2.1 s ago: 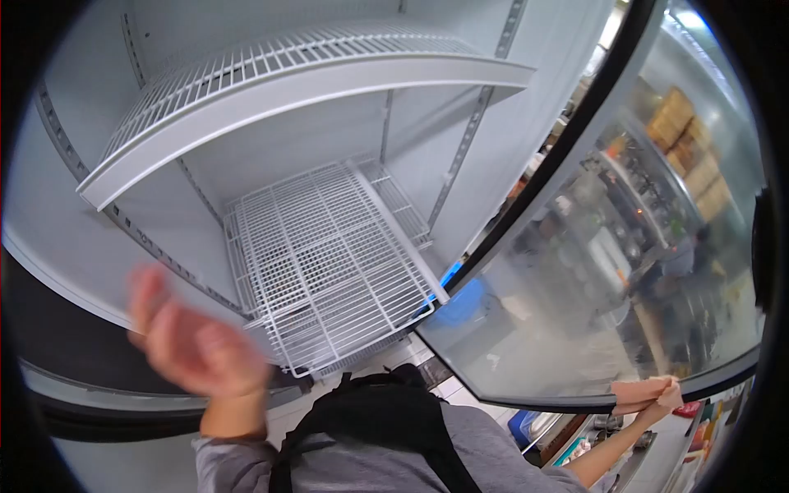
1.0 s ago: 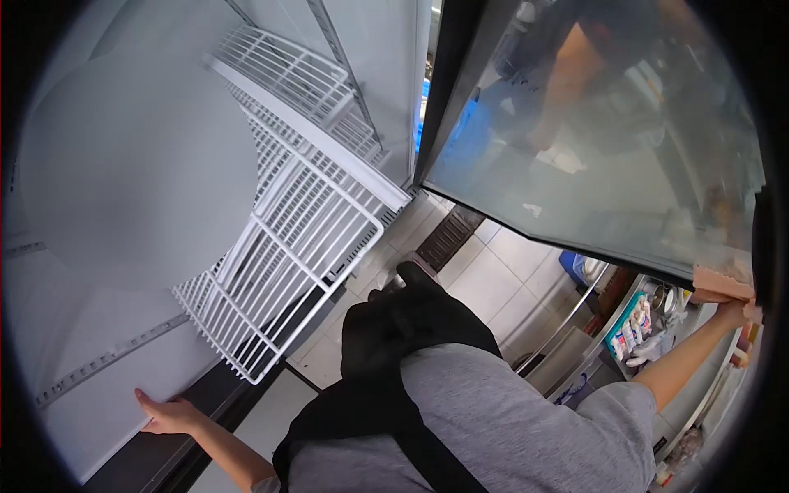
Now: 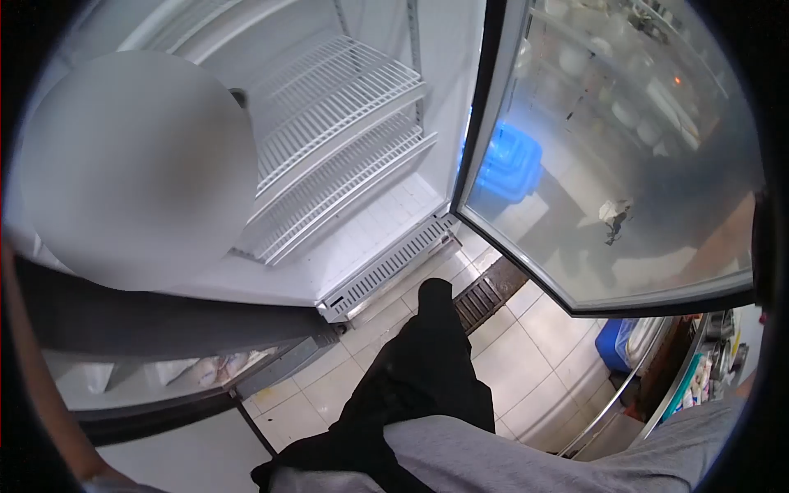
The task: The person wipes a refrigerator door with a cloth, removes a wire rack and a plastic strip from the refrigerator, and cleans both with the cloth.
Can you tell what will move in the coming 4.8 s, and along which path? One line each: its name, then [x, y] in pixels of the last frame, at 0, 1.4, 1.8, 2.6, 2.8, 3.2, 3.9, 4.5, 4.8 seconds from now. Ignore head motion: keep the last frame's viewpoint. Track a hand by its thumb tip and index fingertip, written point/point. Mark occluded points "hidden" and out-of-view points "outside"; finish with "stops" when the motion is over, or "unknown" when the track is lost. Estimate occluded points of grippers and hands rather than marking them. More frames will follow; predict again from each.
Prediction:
pink cleaning cloth: hidden hidden hidden hidden hidden hidden outside [476, 7] [486, 111]
white wire rack: [198, 21] [198, 21] [198, 21] [198, 21] [198, 21] [204, 31] [217, 26] [231, 53] [243, 51]
glass refrigerator door: [610, 160] [602, 214] [618, 178] [641, 97] [646, 90] [639, 50] hidden hidden hidden

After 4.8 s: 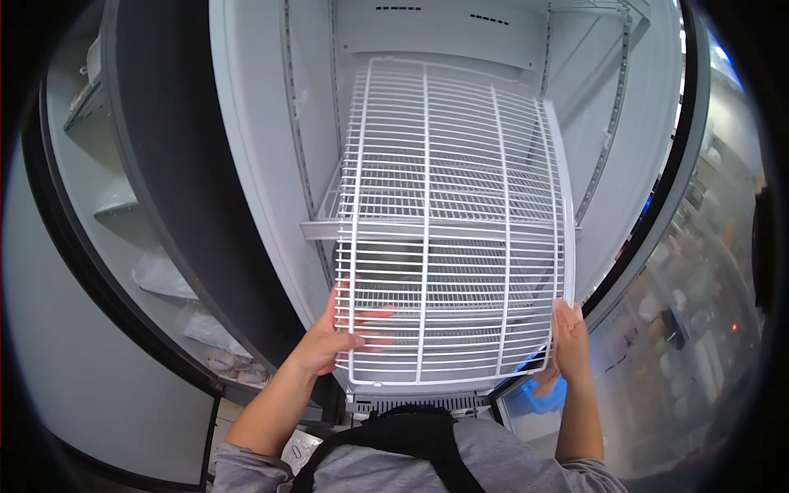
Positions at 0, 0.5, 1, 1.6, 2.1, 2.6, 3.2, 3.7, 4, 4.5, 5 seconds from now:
pink cleaning cloth: [550, 367] [549, 398] [602, 359] [674, 223] outside hidden [606, 492] [617, 477] [598, 351] [473, 222] [498, 102]
white wire rack: [456, 228] [469, 245] [377, 262] [347, 405] [280, 348] [298, 348] [259, 335] [202, 402] [133, 430] hidden hidden
white plastic strip: [565, 197] [628, 253] [547, 146] [402, 208] [308, 71] [139, 1] [590, 168] [623, 343] [518, 251] [476, 200] [454, 223]
left hand: [363, 341]/[354, 276] [343, 404]/[360, 347] [280, 423]/[261, 364] outside/[270, 485] outside/[279, 470] outside/[263, 465] [257, 489]/[221, 434] outside/[167, 480] outside unknown
right hand: [558, 309]/[547, 315] [556, 377]/[559, 359] [586, 353]/[598, 317] [724, 183]/[698, 158] [373, 492]/[330, 463] unknown

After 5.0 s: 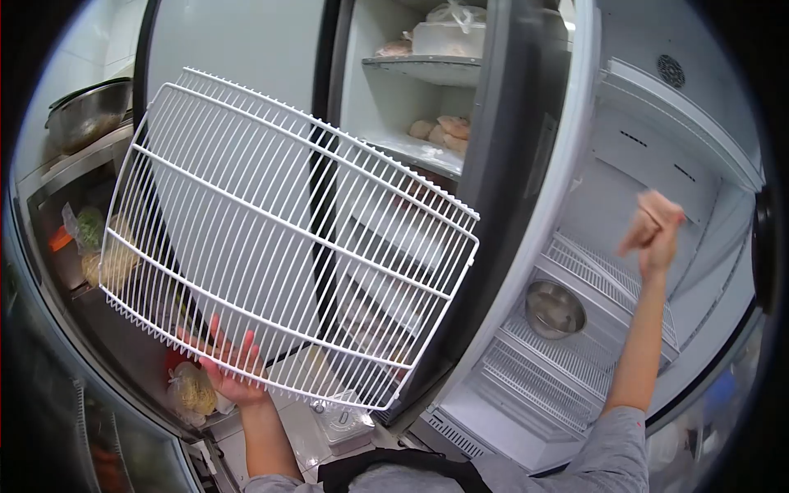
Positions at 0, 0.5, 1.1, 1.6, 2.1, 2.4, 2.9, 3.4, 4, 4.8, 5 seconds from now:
pink cleaning cloth: [648, 222] [474, 271] [400, 108] [335, 188] [305, 206] [330, 275] [448, 304] [533, 315] [589, 421] [580, 402] [591, 425]
white wire rack: [284, 240] [317, 250] [380, 289] [380, 288] [406, 289] [386, 279] [402, 271] [443, 300] [447, 310] [437, 298] [447, 299]
left hand: [203, 359]/[191, 324] [239, 384]/[233, 341] [291, 374]/[332, 349] [331, 363]/[335, 322] [348, 365]/[360, 330] [336, 364]/[354, 330] [332, 349]/[334, 310] [329, 344]/[362, 328] [326, 342]/[340, 318] [334, 343]/[350, 318] [341, 344]/[363, 321]
right hand: [678, 214]/[658, 198] [472, 224]/[468, 199] [354, 39]/[358, 58] [341, 188]/[308, 146] [256, 252]/[252, 231] [350, 283]/[325, 246] [472, 294]/[477, 258] [555, 329]/[554, 292] [620, 410]/[606, 391] [586, 389]/[576, 390] [608, 412]/[602, 399]

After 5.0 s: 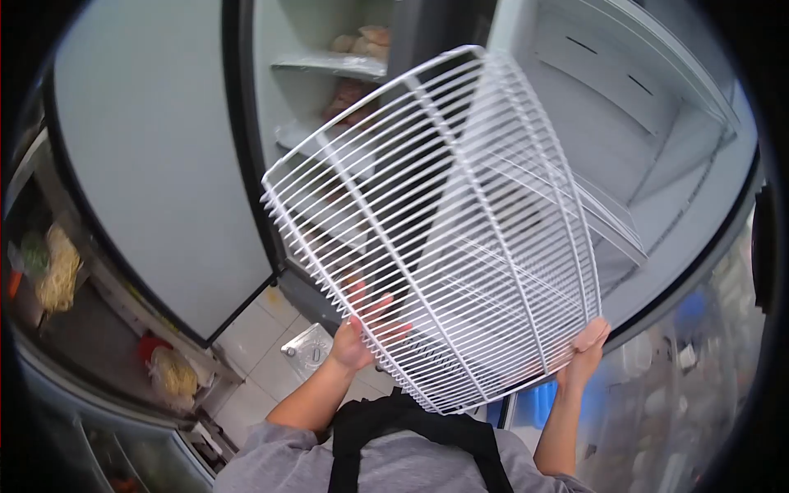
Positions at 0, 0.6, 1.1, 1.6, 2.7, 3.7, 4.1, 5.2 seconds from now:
pink cleaning cloth: [588, 336] [495, 259] [591, 267] [556, 287] [629, 279] [503, 356] [532, 357] [551, 440]
white wire rack: [444, 240] [486, 351] [511, 312] [550, 288] [534, 242] [533, 227] [533, 222] [495, 363]
left hand: [346, 317]/[359, 283] [432, 331]/[447, 288] [475, 305]/[486, 280] [470, 297]/[477, 267] [415, 249]/[401, 202] [442, 222]/[434, 182] [407, 216]/[417, 182] [312, 239]/[366, 225]
right hand: [601, 325]/[592, 313] [505, 258]/[514, 251] [572, 287]/[568, 258] [500, 310]/[521, 268] [636, 275]/[635, 250] [492, 349]/[507, 325] [531, 342]/[572, 335] [549, 421]/[560, 419]

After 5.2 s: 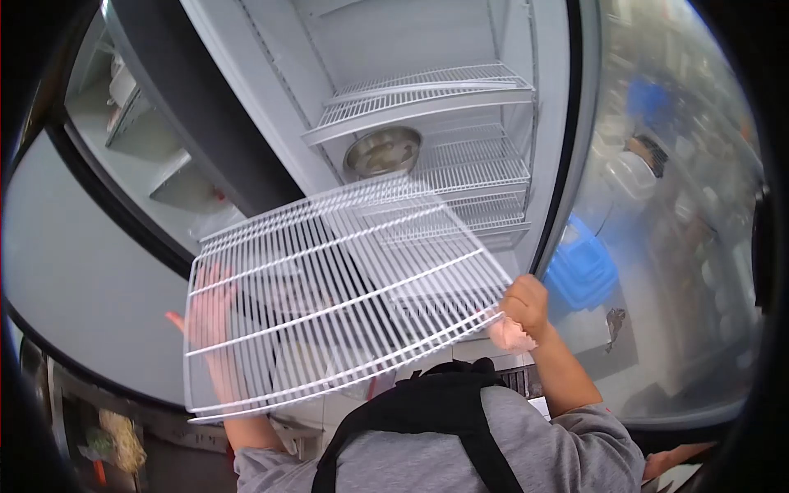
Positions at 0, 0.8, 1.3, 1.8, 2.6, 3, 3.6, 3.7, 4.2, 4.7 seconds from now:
pink cleaning cloth: [512, 333] [533, 324] [259, 258] [269, 242] [343, 351] [394, 333] [471, 351] [478, 365] [523, 370] [535, 365]
white wire rack: [345, 296] [362, 291] [324, 299] [304, 306] [351, 283] [377, 282] [399, 295] [405, 298] [411, 308] [421, 311]
left hand: [169, 302]/[205, 264] [286, 330]/[273, 298] [278, 325]/[280, 287] [276, 311]/[287, 284] [278, 306]/[289, 286] [287, 304]/[296, 284] [286, 309]/[296, 286] [285, 308]/[296, 284] [286, 304]/[301, 279] [287, 298]/[303, 276]
right hand: [494, 312]/[505, 302] [532, 300]/[529, 293] [260, 278]/[246, 258] [286, 253]/[267, 242] [350, 341]/[345, 326] [421, 343]/[406, 321] [487, 362]/[487, 344] [509, 355]/[519, 335] [556, 345]/[570, 344] [556, 340]/[563, 339]

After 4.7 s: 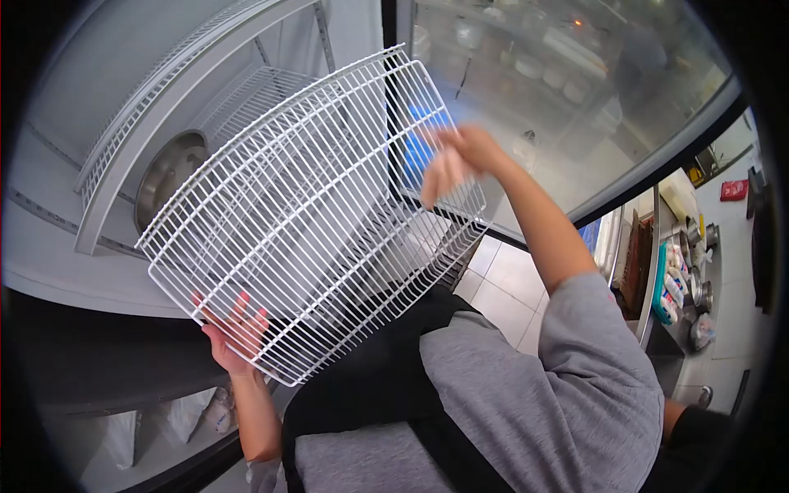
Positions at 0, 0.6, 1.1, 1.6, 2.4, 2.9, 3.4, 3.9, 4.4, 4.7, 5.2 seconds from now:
pink cleaning cloth: [444, 170] [455, 226] [455, 173] [456, 198] [406, 250] [411, 215] [363, 161] [386, 192] [244, 12] [169, 86] [166, 85]
white wire rack: [320, 216] [302, 217] [278, 208] [293, 196] [276, 261] [308, 269] [307, 238] [297, 218] [272, 207] [250, 203] [231, 208]
white plastic strip: [154, 86] [154, 86] [154, 86] [154, 86] [154, 86] [154, 86] [154, 86] [154, 86] [154, 86] [142, 97] [135, 95]
left hand: [201, 326]/[197, 290] [201, 332]/[196, 297] [194, 324]/[189, 296] [193, 328]/[180, 290] [183, 340]/[180, 311] [261, 360]/[246, 351] [292, 322]/[280, 319] [291, 258]/[287, 253] [276, 255]/[281, 245] [251, 266]/[252, 243] [227, 275]/[227, 249]
right hand: [439, 133]/[443, 139] [466, 204]/[460, 214] [461, 155]/[451, 153] [466, 170]/[456, 176] [408, 227]/[405, 237] [413, 191]/[407, 204] [368, 157]/[357, 167] [383, 179]/[381, 191] [249, 21]/[250, 11] [181, 76]/[181, 66] [180, 76]/[171, 66]

